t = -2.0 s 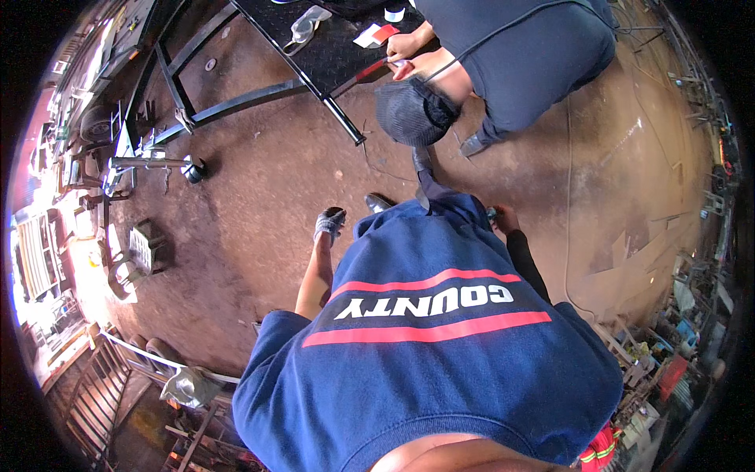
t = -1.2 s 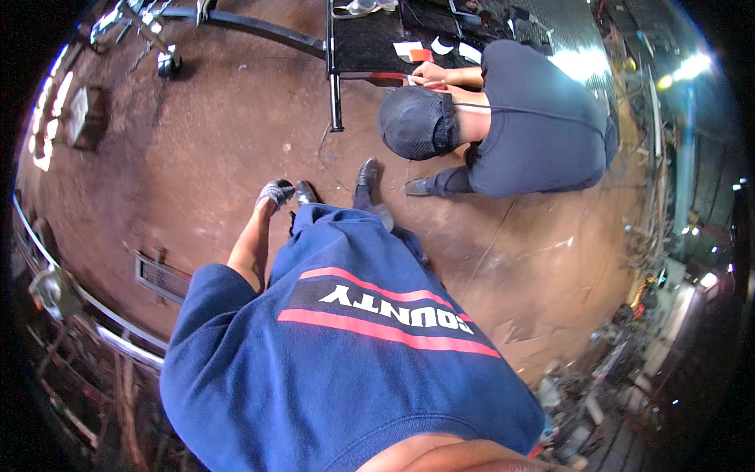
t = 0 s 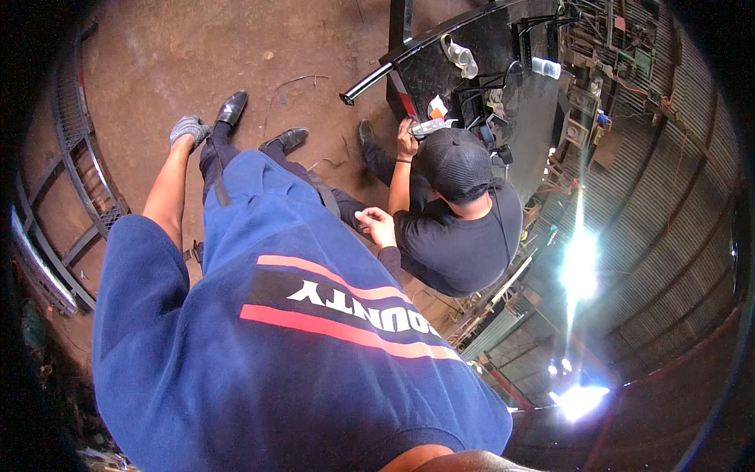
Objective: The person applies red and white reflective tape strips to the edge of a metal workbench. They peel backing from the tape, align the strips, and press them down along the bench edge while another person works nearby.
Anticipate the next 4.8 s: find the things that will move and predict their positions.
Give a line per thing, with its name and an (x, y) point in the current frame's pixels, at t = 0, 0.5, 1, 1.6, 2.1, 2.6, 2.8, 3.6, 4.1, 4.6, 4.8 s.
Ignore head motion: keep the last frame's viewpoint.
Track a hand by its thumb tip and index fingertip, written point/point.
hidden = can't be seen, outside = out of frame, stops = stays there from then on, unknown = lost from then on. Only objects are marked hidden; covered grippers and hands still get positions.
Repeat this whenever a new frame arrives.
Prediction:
red reflective tape strip: (436, 113) (436, 113) (436, 113) (436, 113) (436, 113) (436, 113) (437, 112) (480, 108) (503, 189) (531, 237) (527, 258)
left hand: (207, 130)/(200, 127) (209, 110)/(199, 94) (211, 99)/(206, 89) (237, 79)/(232, 78) (212, 80)/(201, 83) (261, 56)/(249, 52) (305, 59)/(294, 53) (425, 56)/(411, 51) (454, 171)/(445, 177) (469, 199)/(481, 202) (473, 215)/(487, 217)
right hand: (357, 215)/(361, 217) (336, 221)/(339, 223) (307, 248)/(304, 241) (326, 205)/(317, 210) (401, 87)/(397, 90) (407, 89)/(400, 103) (414, 97)/(404, 111) (436, 93)/(430, 92) (430, 182)/(429, 181) (482, 209)/(498, 215) (483, 225)/(500, 235)

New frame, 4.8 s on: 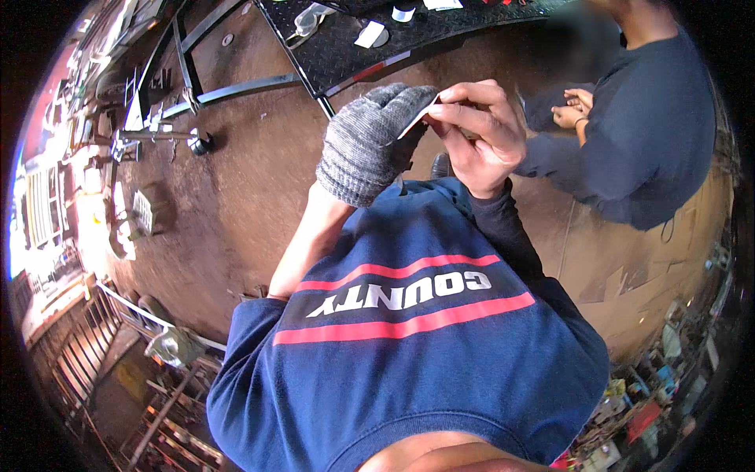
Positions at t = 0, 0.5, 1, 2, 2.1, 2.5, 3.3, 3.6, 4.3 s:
red reflective tape strip: (416, 119) (564, 128) (524, 134) (362, 162) (364, 163) (445, 179) (551, 98) (502, 54) (373, 10)
white tape backing paper: hidden hidden hidden hidden hidden hidden (453, 73) (461, 57) (470, 50)
left hand: (417, 123)/(429, 92) (490, 122)/(498, 86) (483, 134)/(484, 106) (365, 124)/(388, 86) (385, 134)/(412, 105) (428, 131)/(441, 120) (428, 115)/(426, 109) (399, 100)/(402, 96) (352, 78)/(349, 66)
right hand: (428, 117)/(433, 106) (502, 133)/(522, 126) (485, 139)/(497, 127) (416, 136)/(421, 119) (419, 135)/(424, 118) (448, 130)/(456, 113) (535, 83)/(542, 65) (539, 54)/(543, 41) (491, 11)/(486, 2)

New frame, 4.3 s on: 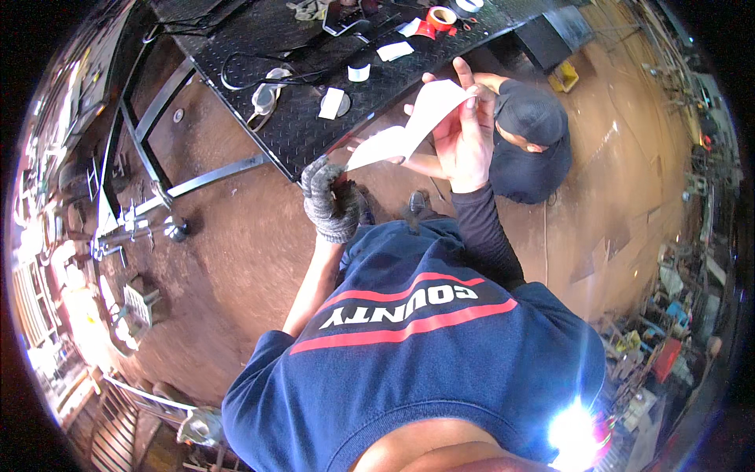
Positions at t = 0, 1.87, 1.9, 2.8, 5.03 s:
red reflective tape strip: (377, 147) (436, 117) (435, 117) (389, 102) (379, 98)
white tape backing paper: (434, 106) (341, 113) stops
left hand: (341, 179)/(338, 170) (427, 151)/(422, 148) (425, 151)/(420, 149) (376, 115)/(373, 114) (366, 110)/(363, 111)
right hand: (472, 100)/(467, 92) (457, 105)/(455, 103) (455, 105)/(454, 103) (403, 93)/(405, 92) unknown

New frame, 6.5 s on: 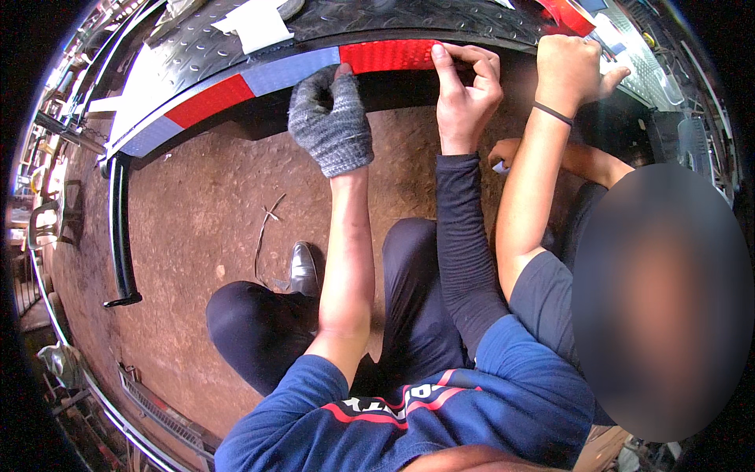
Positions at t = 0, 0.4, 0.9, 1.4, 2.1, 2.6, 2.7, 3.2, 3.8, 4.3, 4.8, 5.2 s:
red reflective tape strip: (388, 54) (387, 53) (381, 54) (376, 52) (371, 54) (379, 54) stops
left hand: (347, 67)/(336, 71) (345, 65)/(336, 70) (337, 67)/(331, 73) (336, 66)/(328, 71) (333, 67)/(325, 76) (338, 65)/(321, 92) (338, 66)/(321, 94) (328, 74)/(318, 93) (325, 94)/(296, 113) (341, 75)/(296, 111) (361, 290)/(368, 254) (374, 309)/(390, 260)
right hand: (436, 48)/(445, 51) (435, 48)/(444, 52) (429, 46)/(437, 49) (427, 45)/(435, 49) (420, 47)/(430, 53) (430, 47)/(450, 60) (427, 47)/(446, 61) (365, 35)/(345, 58) (457, 58)/(480, 55) (412, 60)/(511, 64) (350, 29)/(337, 66) (307, 76)/(358, 101)

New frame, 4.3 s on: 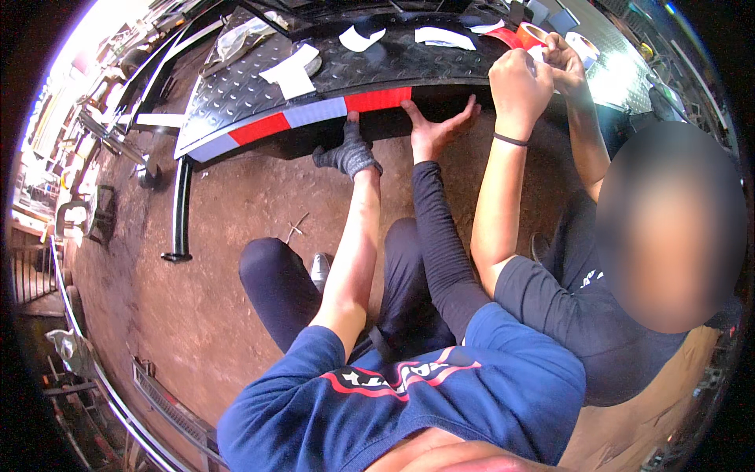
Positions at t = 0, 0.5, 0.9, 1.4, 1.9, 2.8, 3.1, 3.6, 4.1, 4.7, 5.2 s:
red reflective tape strip: (499, 33) (499, 33) (499, 33) (499, 33) (499, 33) (499, 33) (502, 36) (506, 40) (501, 32) (344, 27) (259, 127)
left hand: (355, 115)/(322, 141) (365, 275)/(373, 250) (373, 282)/(385, 245) (364, 282)/(370, 267) (369, 277)/(377, 249) (363, 279)/(372, 247) (354, 276)/(361, 245) (355, 267)/(364, 236) (376, 278)/(385, 245) (333, 125)/(324, 102) (271, 126)/(280, 121)
right hand: (402, 103)/(476, 98) (355, 86)/(350, 109) (330, 116)/(365, 134) (348, 212)/(366, 218) (481, 119)/(478, 109) (415, 13)/(413, 12) (489, 27)/(500, 22) (504, 43)/(512, 41) (502, 36)/(513, 30) (354, 51)/(379, 28) (297, 142)/(303, 116)

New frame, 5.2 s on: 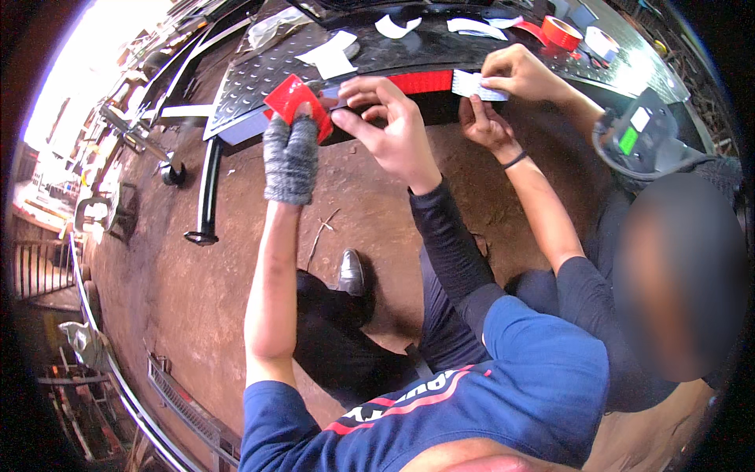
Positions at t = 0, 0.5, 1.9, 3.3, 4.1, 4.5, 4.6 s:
red reflective tape strip: (296, 104) (375, 154) (369, 157) (387, 176) (381, 149) (365, 147) (367, 146)
left hand: (307, 105)/(317, 101) (383, 173)/(382, 173) (375, 179)/(376, 179) (399, 190)/(397, 183) (394, 164)/(393, 164) (377, 159)/(380, 162) (379, 158)/(381, 161)
right hand: (337, 120)/(344, 93) (359, 118)/(357, 119) (352, 122)/(350, 121) (402, 124)/(413, 101) (384, 143)/(379, 128) (367, 141)/(361, 126) (367, 140)/(361, 124)

